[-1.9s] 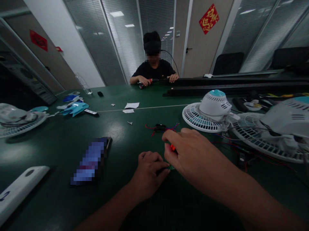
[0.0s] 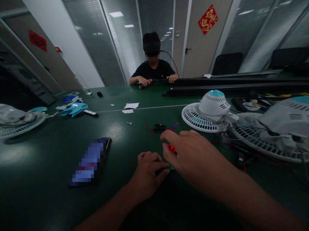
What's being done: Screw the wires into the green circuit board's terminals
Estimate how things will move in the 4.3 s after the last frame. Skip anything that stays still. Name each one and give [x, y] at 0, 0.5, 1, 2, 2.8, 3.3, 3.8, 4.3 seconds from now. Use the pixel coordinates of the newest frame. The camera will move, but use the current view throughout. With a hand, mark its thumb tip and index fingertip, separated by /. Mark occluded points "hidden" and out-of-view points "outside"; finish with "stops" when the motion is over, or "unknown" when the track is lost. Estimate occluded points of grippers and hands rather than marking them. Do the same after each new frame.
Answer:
right hand: [166, 145]/[163, 145] [166, 146]/[162, 147] [153, 146]/[165, 153] [160, 144]/[162, 145] [162, 145]/[160, 142] [163, 147]/[163, 143] [160, 148]/[162, 148] [160, 145]/[163, 147]

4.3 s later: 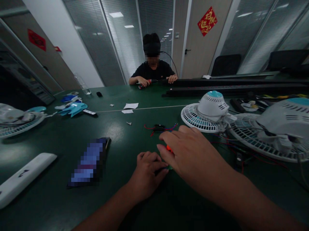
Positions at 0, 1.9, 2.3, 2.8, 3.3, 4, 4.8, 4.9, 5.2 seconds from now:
right hand: [160, 145]/[162, 147] [156, 147]/[168, 154] [163, 144]/[167, 145] [165, 147]/[164, 146] [155, 144]/[166, 152] [165, 144]/[166, 148] [164, 147]/[164, 149] [156, 145]/[165, 153] [154, 142]/[164, 147]

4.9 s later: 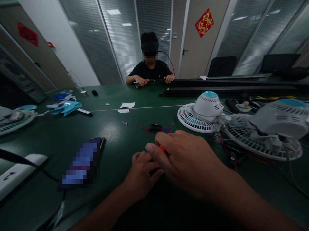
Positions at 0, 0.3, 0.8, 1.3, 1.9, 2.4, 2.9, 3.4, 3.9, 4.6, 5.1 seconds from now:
right hand: [150, 146]/[160, 153] [148, 142]/[159, 147] [157, 143]/[159, 144] [158, 148]/[159, 147] [157, 147]/[158, 145] [160, 150]/[157, 149] [147, 144]/[161, 154] [157, 143]/[161, 142] [160, 145]/[160, 141] [151, 141]/[159, 143] [156, 144]/[158, 141]

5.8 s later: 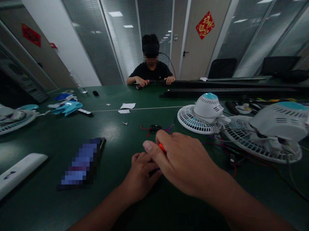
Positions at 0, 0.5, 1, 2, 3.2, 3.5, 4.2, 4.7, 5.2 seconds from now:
right hand: [148, 143]/[157, 150] [154, 144]/[158, 144] [157, 146]/[159, 144] [159, 148]/[158, 140] [156, 146]/[158, 142] [156, 148]/[158, 142] [158, 149]/[157, 142] [145, 145]/[158, 149] [157, 148]/[158, 145]

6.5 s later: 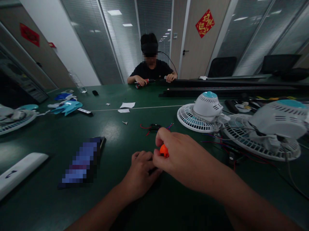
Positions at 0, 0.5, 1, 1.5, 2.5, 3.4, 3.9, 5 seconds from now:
orange-handled screwdriver: [164, 151] [165, 150] [166, 147] [169, 145] [169, 144] stops
left hand: [158, 169]/[163, 169] [159, 171]/[163, 166] [164, 164]/[169, 161] [166, 164]/[171, 168] stops
right hand: [156, 151]/[157, 148] [157, 151]/[159, 149] [160, 150]/[161, 147] [156, 146]/[164, 142] [158, 142]/[171, 142] [158, 147]/[167, 144] [157, 147]/[166, 145] [158, 146]/[164, 147]

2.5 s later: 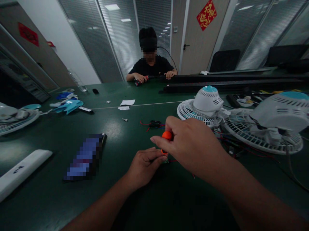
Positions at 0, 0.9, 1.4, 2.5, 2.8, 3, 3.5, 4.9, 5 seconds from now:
orange-handled screwdriver: [167, 138] [165, 138] [165, 138] [164, 138] [163, 137] [163, 137] [162, 139] [160, 141] [161, 141]
left hand: [166, 157]/[172, 159] [165, 158]/[170, 162] [165, 158]/[170, 162] [165, 158]/[170, 161] [164, 159]/[170, 162] [164, 158]/[169, 164] [165, 158]/[170, 163] [163, 156]/[166, 165] [163, 157]/[166, 165]
right hand: [156, 136]/[168, 136] [156, 141]/[165, 139] [155, 141]/[164, 139] [156, 141]/[162, 141] [157, 138]/[161, 142] [151, 138]/[161, 140] [157, 137]/[162, 139] [157, 142]/[158, 144] [157, 143]/[157, 144]

